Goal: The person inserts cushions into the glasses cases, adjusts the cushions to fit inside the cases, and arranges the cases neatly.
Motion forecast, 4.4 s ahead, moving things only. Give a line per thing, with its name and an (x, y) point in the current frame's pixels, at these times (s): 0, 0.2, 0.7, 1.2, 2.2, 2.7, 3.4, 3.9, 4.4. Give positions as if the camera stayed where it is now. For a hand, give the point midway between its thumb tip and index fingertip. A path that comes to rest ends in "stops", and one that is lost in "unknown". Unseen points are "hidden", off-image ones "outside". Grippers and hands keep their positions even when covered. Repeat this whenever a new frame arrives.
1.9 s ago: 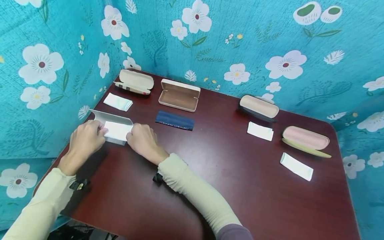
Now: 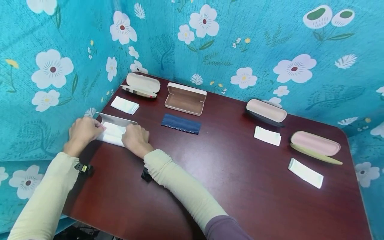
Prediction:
white rectangular glasses case: (112, 133) (112, 133) (112, 133) (119, 134) (118, 136) (116, 138) (112, 138) (114, 137) (117, 142)
left hand: (105, 130) (105, 130) (106, 132) (106, 115) (127, 129) (123, 137) (120, 142) (113, 134) (116, 116)
right hand: (129, 136) (129, 137) (126, 139) (130, 125) (126, 136) (125, 139) (123, 145) (122, 143) (132, 131)

